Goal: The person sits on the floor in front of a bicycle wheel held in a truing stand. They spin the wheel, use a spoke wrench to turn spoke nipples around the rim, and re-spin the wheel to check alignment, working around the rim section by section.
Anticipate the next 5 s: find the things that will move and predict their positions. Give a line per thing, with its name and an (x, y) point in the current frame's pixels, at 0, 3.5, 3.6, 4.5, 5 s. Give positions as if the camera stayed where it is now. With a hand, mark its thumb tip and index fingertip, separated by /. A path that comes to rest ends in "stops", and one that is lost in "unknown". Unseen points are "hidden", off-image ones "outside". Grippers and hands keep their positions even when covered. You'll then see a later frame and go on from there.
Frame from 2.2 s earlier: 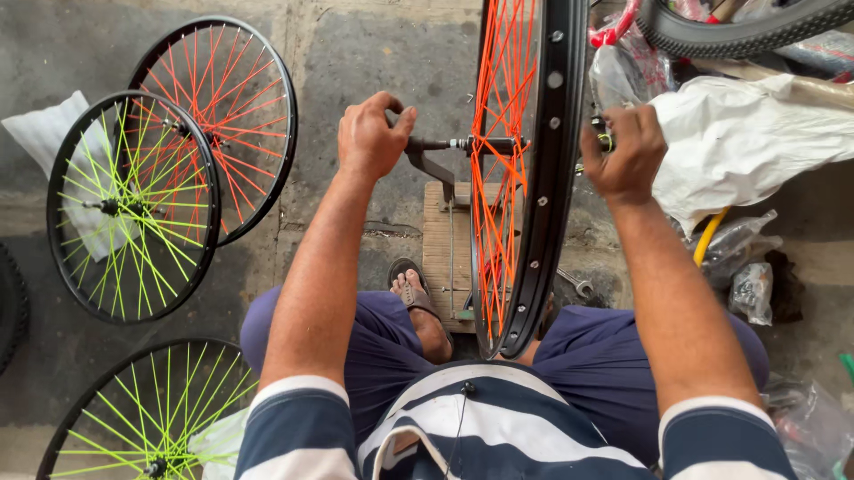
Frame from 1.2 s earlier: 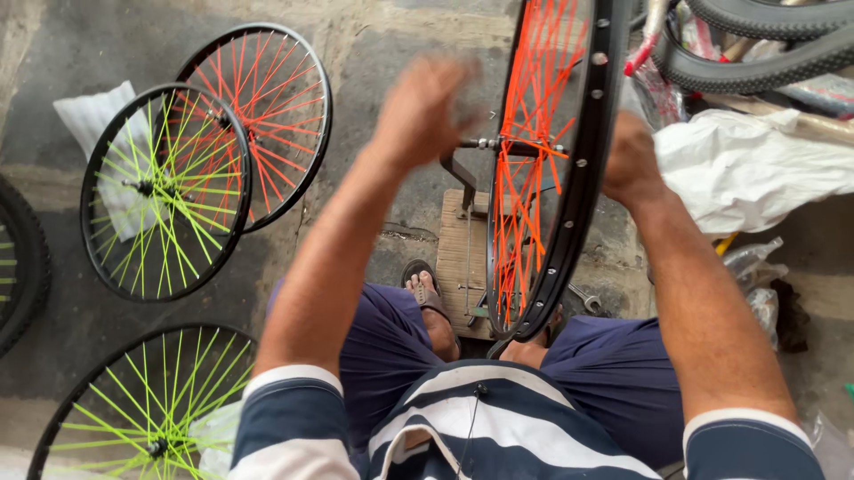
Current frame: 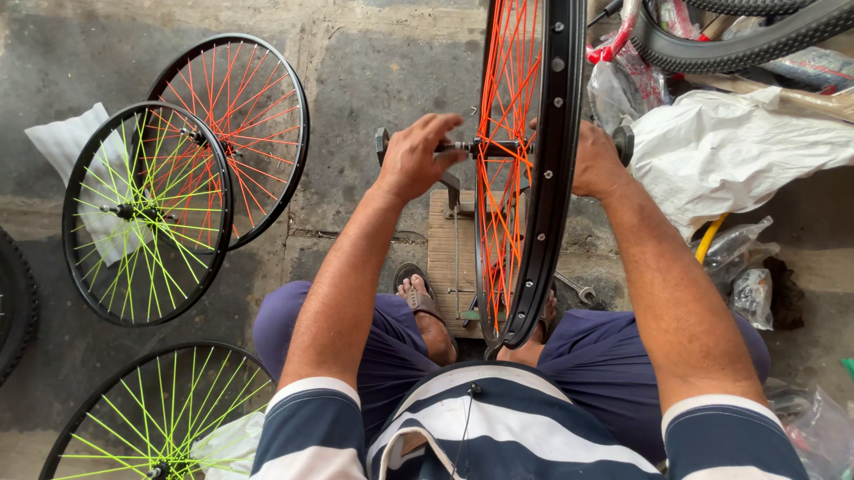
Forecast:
black bicycle wheel with orange spokes: (527, 149) hidden (480, 234) (483, 149) (530, 146)
left hand: (460, 146)/(453, 116) (455, 340)/(459, 324) (437, 311)/(438, 296) (428, 272)/(426, 259) (438, 260)/(429, 246)

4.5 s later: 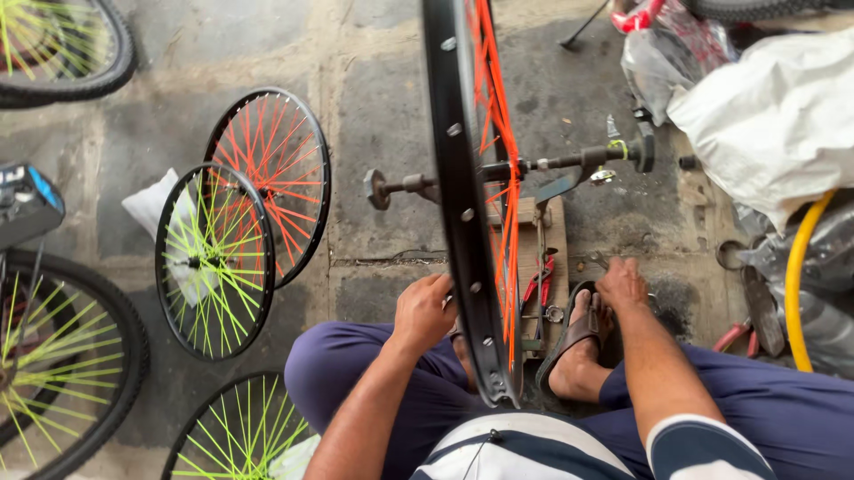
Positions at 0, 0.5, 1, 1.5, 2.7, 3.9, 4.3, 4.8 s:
black bicycle wheel with orange spokes: (478, 171) (510, 175) stops
red-handled pliers: (539, 281) (539, 281) (539, 281) (676, 347) (483, 301) (506, 202) (508, 204) (495, 202)
silver open-ended spanner: hidden hidden hidden (814, 349) (509, 321) hidden hidden hidden
left hand: (457, 296)/(453, 282) (468, 280)/(458, 267) (475, 272)/(465, 257) (501, 417)/(476, 377) (501, 381)/(432, 327) (500, 251)/(490, 232) stops
right hand: (595, 273)/(609, 256) (547, 255)/(554, 234) (625, 217)/(632, 192) (670, 369)/(715, 319) (447, 392)/(441, 337) (611, 235)/(611, 241) (601, 247)/(601, 252) (588, 261)/(598, 273)

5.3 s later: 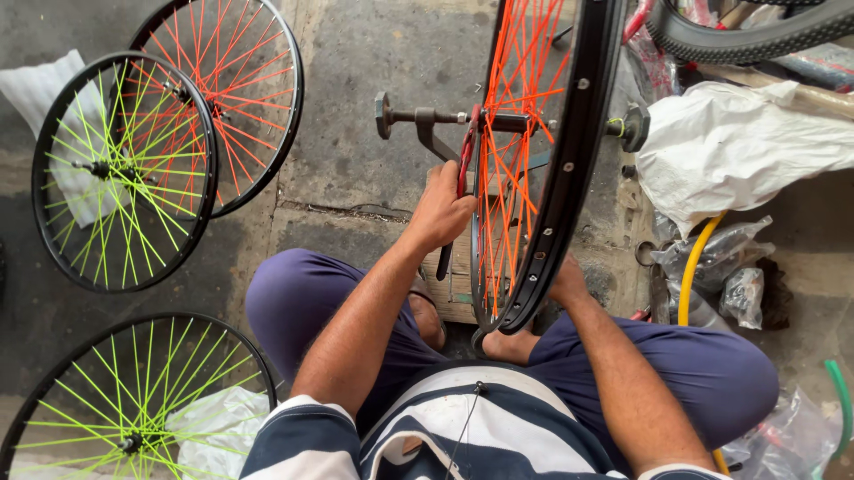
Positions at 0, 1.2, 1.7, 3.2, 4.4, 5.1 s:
red-handled pliers: (466, 163) (457, 161) (456, 161) (466, 149) (457, 157) (435, 271)
left hand: (466, 198)/(458, 183) (464, 204)/(459, 169) (462, 203)/(459, 168) (466, 180)/(463, 145) (458, 189)/(456, 156) (452, 273)/(447, 245)
right hand: (529, 260)/(529, 250) (506, 164)/(516, 154) (511, 167)/(515, 161) (539, 184)/(541, 198) (508, 162)/(533, 137) (556, 281)/(555, 253)

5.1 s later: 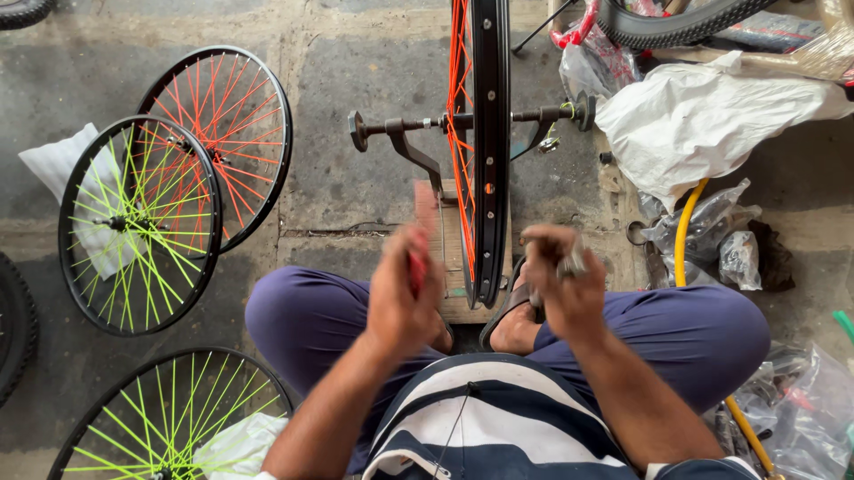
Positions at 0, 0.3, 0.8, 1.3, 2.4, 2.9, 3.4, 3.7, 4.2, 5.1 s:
black bicycle wheel with orange spokes: (478, 123) (481, 131) (474, 120) (479, 125) (484, 124) (508, 181) (537, 212) (545, 211) (526, 209) (528, 211)
red-handled pliers: (418, 260) (608, 324) (573, 192) (567, 205) (558, 233) stops
silver open-ended spanner: (572, 263) (690, 339) (574, 208) (569, 228) (582, 271) stops
left hand: (436, 262)/(428, 237) (551, 351)/(510, 289) (473, 331)/(464, 277) (476, 319)/(469, 305) (455, 298)/(454, 283) (485, 260)/(497, 215) (407, 173)/(396, 174) (434, 166)/(430, 169) (480, 342)/(469, 302) (483, 331)/(480, 302)
right hand: (533, 256)/(529, 232) (657, 317)/(622, 295) (570, 207)/(568, 193) (548, 228)/(549, 228) (531, 159)/(532, 149) unknown

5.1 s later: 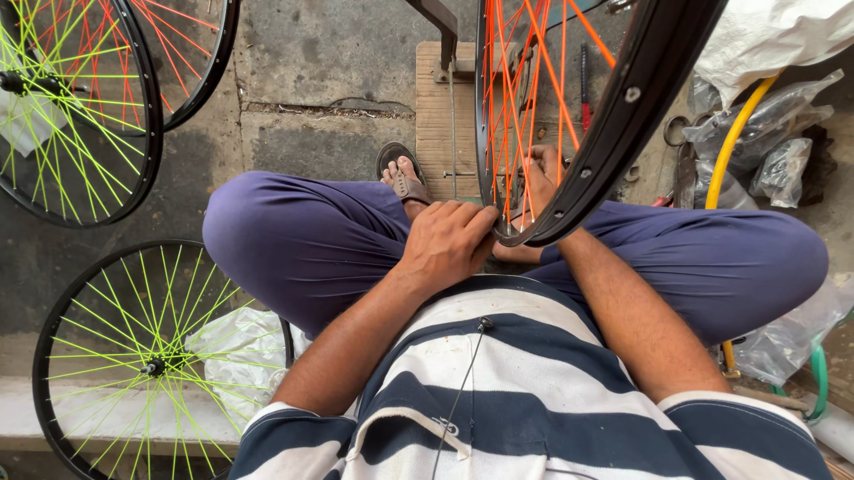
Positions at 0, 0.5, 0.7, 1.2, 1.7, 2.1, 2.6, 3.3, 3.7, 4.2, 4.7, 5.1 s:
black bicycle wheel with orange spokes: (580, 93) (579, 88) (575, 93) (586, 86) (618, 10) (623, 27) outside outside outside (607, 60) (593, 70) (585, 75)
small round silver spoke wrench: hidden hidden hidden hidden hidden hidden hidden hidden outside (550, 157) (552, 170) (554, 172)
left hand: (495, 242)/(497, 209) (501, 240)/(502, 222) (494, 236)/(494, 220) (505, 249)/(508, 223) (523, 133)/(492, 85) (531, 130)/(517, 83) (491, 101)/(470, 74) (253, 330)/(129, 129) (387, 105)/(352, 24) (507, 120)/(505, 96) (518, 131)/(521, 119) (520, 134)/(523, 122)
right hand: (526, 159)/(526, 151) (521, 151)/(522, 144) (522, 154)/(521, 147) (530, 155)/(532, 148) (539, 137)/(545, 129) (538, 167)/(544, 157) (609, 146)/(618, 134) unknown

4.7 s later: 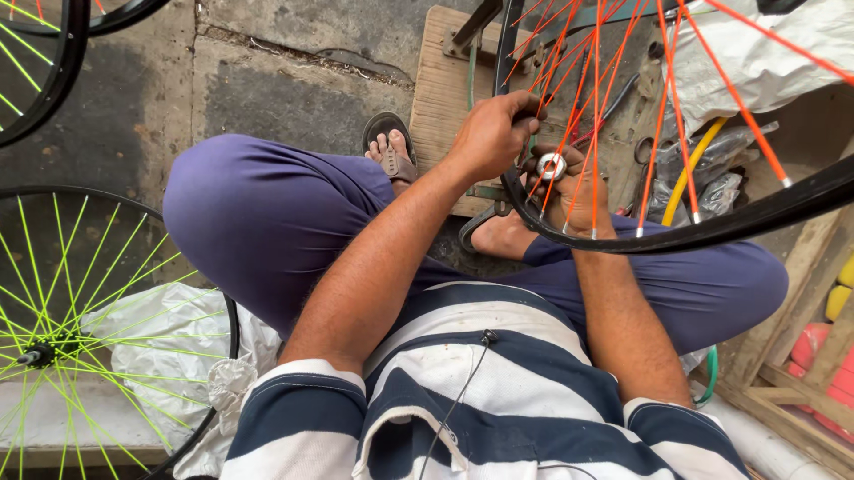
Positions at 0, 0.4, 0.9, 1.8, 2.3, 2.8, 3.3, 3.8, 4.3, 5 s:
black bicycle wheel with orange spokes: (654, 73) (651, 77) (647, 80) (646, 84) (672, 52) (667, 84) (661, 91) (665, 88) (660, 99) (657, 97)
small round silver spoke wrench: (551, 167) (555, 170) (549, 162) (525, 169) (533, 170) (540, 171) (533, 167) (534, 168) (542, 170) (549, 177)
left hand: (534, 121)/(537, 109) (539, 125)/(541, 113) (539, 125)/(542, 115) (534, 140)/(534, 128) (543, 167)/(526, 146) (557, 178)/(539, 152) (551, 173)/(529, 139) (551, 179)/(530, 150) (557, 192)/(536, 157) (552, 178)/(555, 161)
right hand: (541, 166)/(541, 147) (545, 169)/(546, 149) (542, 169)/(545, 153) (531, 175)/(533, 156) (525, 204)/(530, 196) (539, 215)/(544, 208) (532, 211)/(537, 205) (533, 214)/(539, 204) (535, 212)/(547, 204) (552, 220)/(566, 211)

